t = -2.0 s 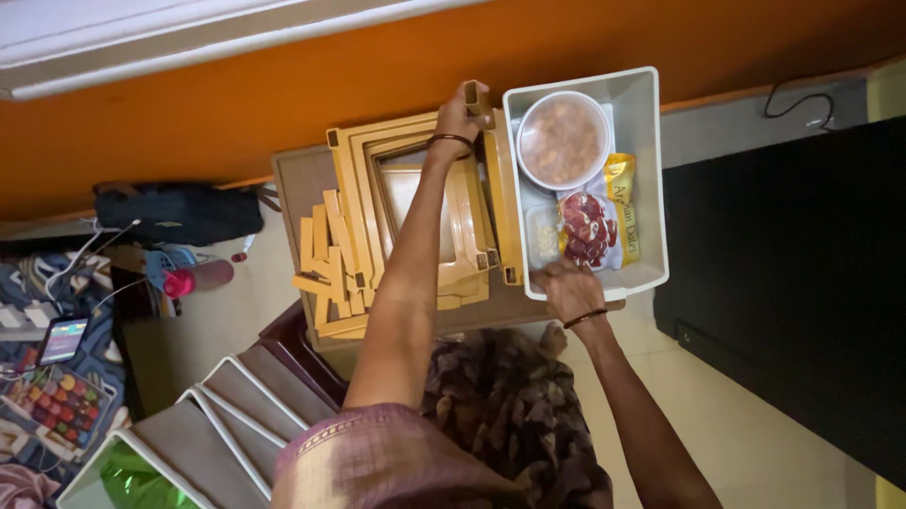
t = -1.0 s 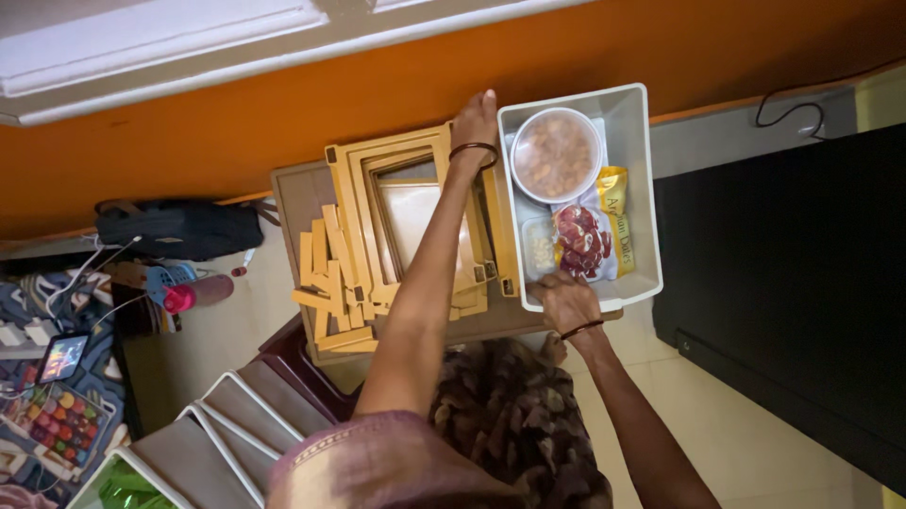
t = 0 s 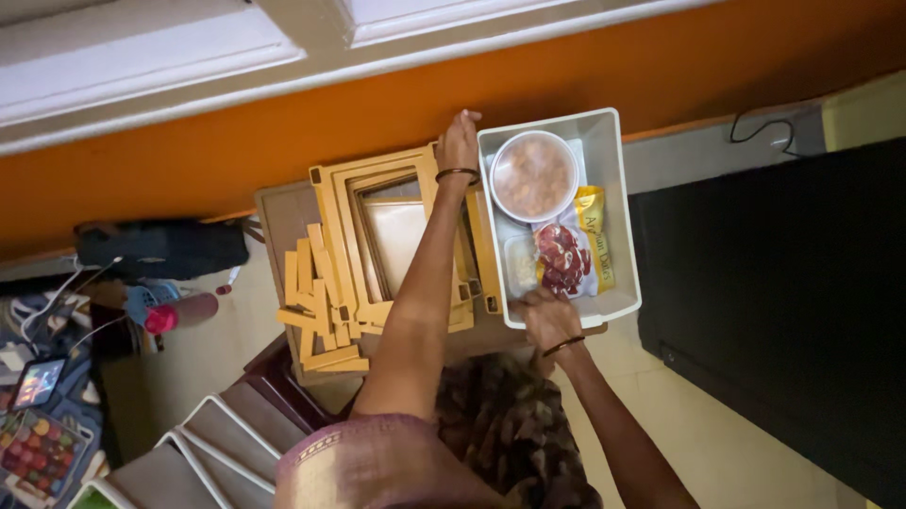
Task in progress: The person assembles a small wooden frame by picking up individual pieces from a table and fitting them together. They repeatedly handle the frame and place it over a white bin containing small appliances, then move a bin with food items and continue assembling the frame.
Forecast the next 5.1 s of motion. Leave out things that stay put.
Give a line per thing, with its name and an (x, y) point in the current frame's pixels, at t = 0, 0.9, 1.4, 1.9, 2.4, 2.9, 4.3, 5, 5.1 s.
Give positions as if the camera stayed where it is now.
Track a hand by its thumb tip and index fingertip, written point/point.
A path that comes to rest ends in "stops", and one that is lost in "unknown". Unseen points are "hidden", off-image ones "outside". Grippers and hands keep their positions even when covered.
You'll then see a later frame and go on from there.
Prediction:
tan hollow rectangular post: (469, 143) (433, 169) stops
tan hollow rectangular post: (343, 366) (343, 366) (343, 366) (343, 366) (343, 366) (331, 372) (503, 346) (556, 340) (560, 337)
left hand: (464, 113)/(475, 118) (432, 357)/(433, 349) (425, 395)/(424, 382) (376, 407)/(374, 396) (319, 385)/(317, 377) (301, 372)/(276, 370) (464, 372)/(452, 355) (516, 380)/(514, 351) (519, 375)/(516, 345)
right hand: (532, 327)/(516, 311) (517, 317)/(502, 308) (496, 353)/(489, 328) (395, 417)/(374, 408) (344, 397)/(330, 385) (341, 382)/(337, 363) (530, 376)/(546, 346) (590, 378)/(614, 349) (590, 379)/(623, 346)

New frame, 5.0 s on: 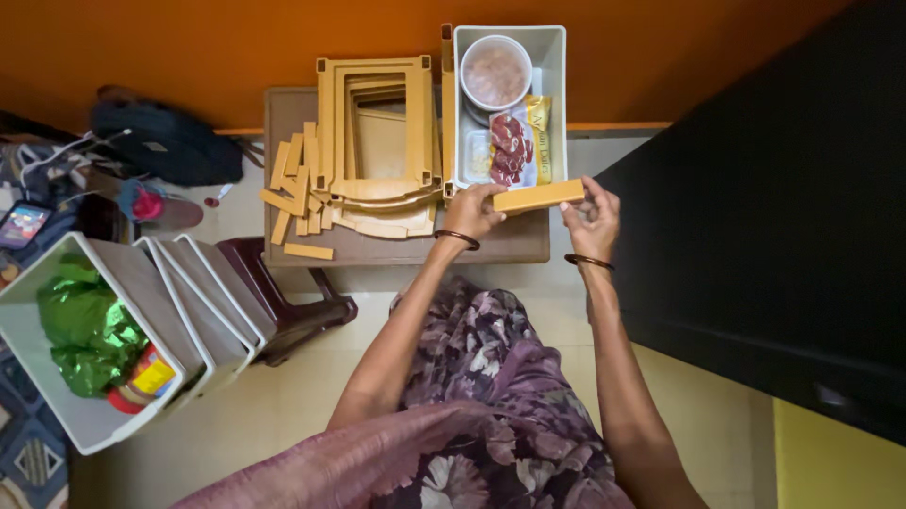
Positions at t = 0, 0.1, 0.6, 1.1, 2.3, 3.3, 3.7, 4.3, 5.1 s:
tan hollow rectangular post: (538, 197) (542, 194) (561, 194) (563, 189) (587, 57) (578, 53) (579, 54) (578, 62) (574, 34)
left hand: (502, 218)/(503, 190) (505, 216)/(505, 188) (524, 212)/(526, 185) (521, 206)/(523, 178) (506, 220)/(473, 148) (506, 221)/(475, 149) (496, 218)/(474, 151) (498, 224)/(474, 158) (500, 216)/(469, 142)
right hand: (564, 207)/(585, 180) (564, 203)/(593, 172) (565, 197)/(600, 169) (573, 186)/(598, 166) (586, 64)/(598, 36) (576, 61)/(579, 38) (576, 62)/(584, 38) (578, 74)/(584, 61) (566, 91)/(572, 52)

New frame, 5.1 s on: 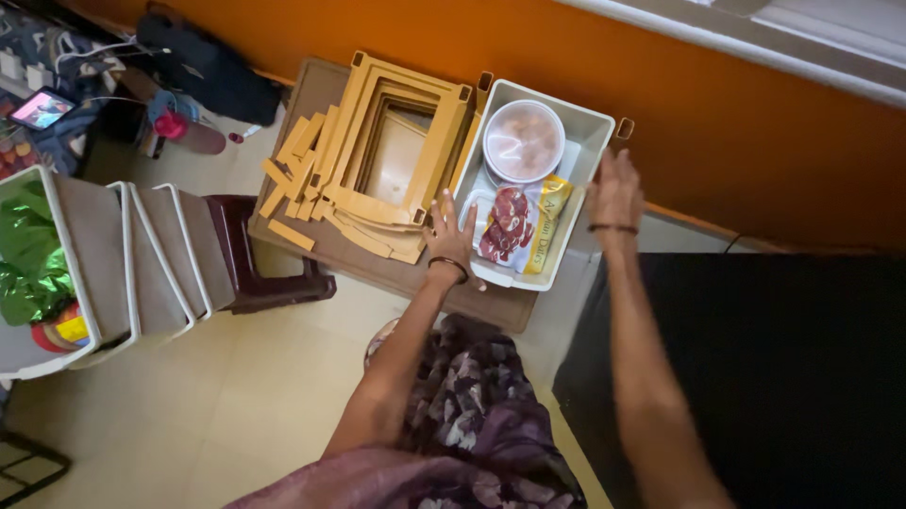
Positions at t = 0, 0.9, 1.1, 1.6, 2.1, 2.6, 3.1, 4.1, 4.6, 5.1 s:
tan hollow rectangular post: hidden (300, 179) (300, 179) (300, 179) (305, 178) (310, 205) (354, 250) (433, 267) (464, 245) (474, 242)
left hand: (479, 288)/(473, 202) (389, 286)/(364, 240) (356, 287)/(332, 248) (308, 252)/(296, 236) (291, 202)/(278, 187) (295, 222)/(291, 225) (344, 269)/(350, 270) (425, 270)/(435, 270) (365, 288)/(371, 279) (347, 298)/(354, 288)
right hand: (591, 187)/(611, 150) (385, 275)/(377, 248) (353, 279)/(340, 255) (307, 260)/(295, 242) (311, 250)/(311, 229) (325, 252)/(326, 231) (347, 275)/(356, 257) (423, 292)/(421, 269) (444, 262)/(444, 243) (454, 257)/(458, 238)

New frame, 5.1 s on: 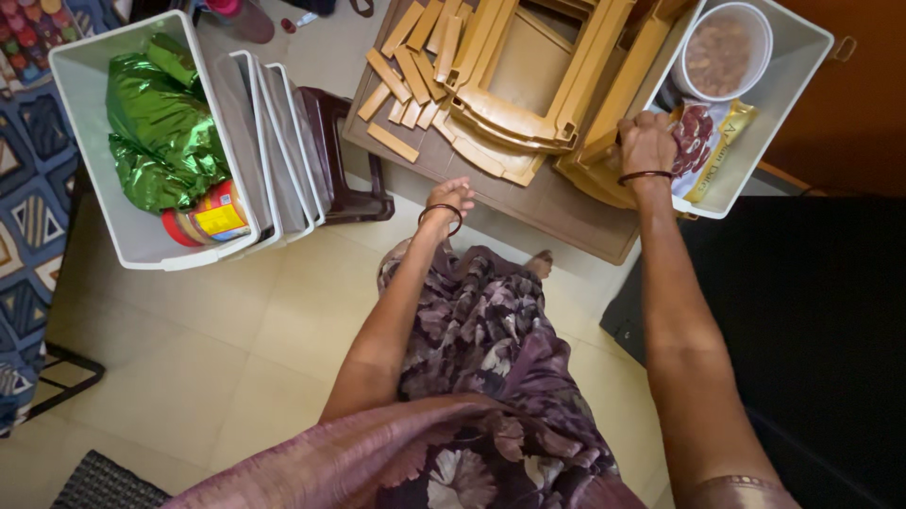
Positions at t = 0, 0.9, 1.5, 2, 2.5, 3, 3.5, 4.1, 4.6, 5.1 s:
tan hollow rectangular post: (620, 143) (613, 151) (571, 161) stops
tan hollow rectangular post: (392, 141) (392, 141) (392, 141) (392, 141) (392, 141) (392, 141) (392, 141) (392, 141) (392, 141) (372, 159)
left hand: (466, 190)/(468, 182) (468, 194)/(470, 187) (546, 174)/(548, 167) (601, 123)/(593, 118) (618, 115)/(603, 128) (615, 119)/(601, 133) (602, 116)/(596, 121) (459, 171)/(452, 164) (395, 176)/(391, 172) (379, 169)/(380, 166)
right hand: (613, 152)/(624, 130) (605, 163)/(617, 145) (715, 186)/(739, 164) (717, 187)/(729, 178) (714, 183)/(726, 182) (715, 185)/(728, 181) (702, 185)/(751, 166) (535, 161)/(540, 131) (414, 171)/(405, 157) (383, 169)/(378, 147)

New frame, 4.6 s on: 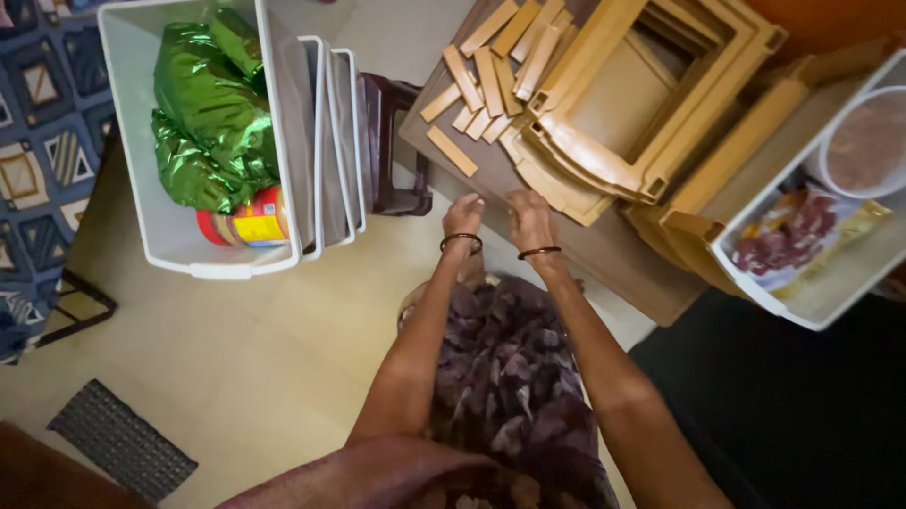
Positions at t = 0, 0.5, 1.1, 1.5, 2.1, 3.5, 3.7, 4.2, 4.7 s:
tan hollow rectangular post: (452, 151) (450, 168) (462, 173) (541, 194) (740, 267) (766, 345) (764, 347) (755, 338) (761, 338)
left hand: (481, 202)/(475, 196) (458, 185)/(458, 180) (472, 183)/(475, 187) (556, 215)/(552, 218) (739, 305)/(735, 283) (659, 265)/(679, 235) (660, 261)/(680, 234) (656, 272)/(680, 239) (655, 264)/(676, 237)
right hand: (514, 212)/(508, 195) (469, 192)/(469, 167) (477, 194)/(482, 176) (557, 235)/(569, 216) (751, 323)/(771, 309) (785, 382)/(801, 366) (787, 385)/(798, 365) (780, 356)/(784, 350) (786, 361)/(789, 353)

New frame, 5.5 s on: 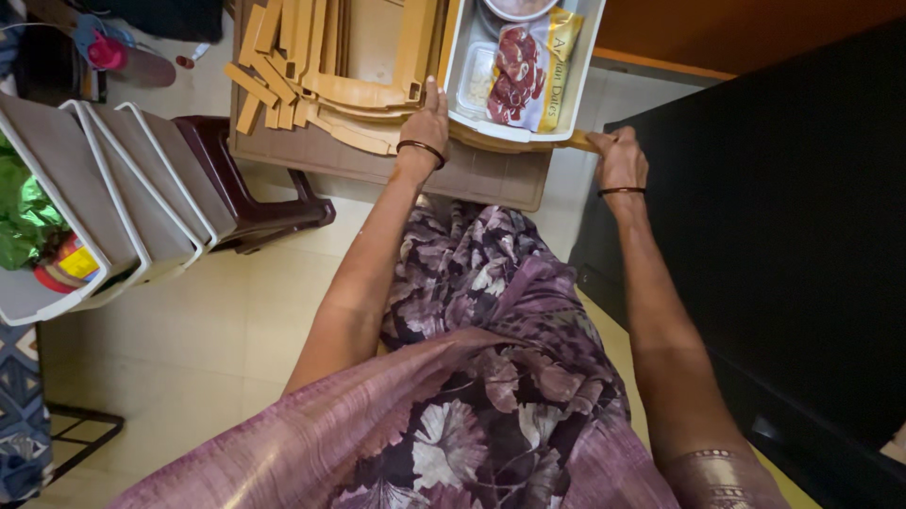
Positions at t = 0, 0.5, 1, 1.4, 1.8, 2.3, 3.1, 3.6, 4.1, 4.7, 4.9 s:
tan hollow rectangular post: (585, 141) (582, 139) (576, 136) (577, 136) (584, 132) (585, 129) (580, 86) hidden hidden hidden hidden
left hand: (434, 130)/(437, 89) (434, 136)/(436, 90) (433, 134)/(437, 90) (436, 134)/(438, 93) (434, 131)/(439, 91) (435, 134)/(437, 90) (431, 125)/(433, 85) (442, 64)/(420, 34) (462, 33)/(440, 34) (467, 41)/(440, 43) (467, 39)/(441, 39)
right hand: (606, 157)/(590, 137) (599, 152)/(593, 134) (593, 141)/(581, 134) (588, 141)/(579, 128) (582, 142)/(600, 102) (587, 139)/(600, 119) (573, 77)/(583, 73) (553, 79)/(562, 72) (550, 83)/(562, 80) stops

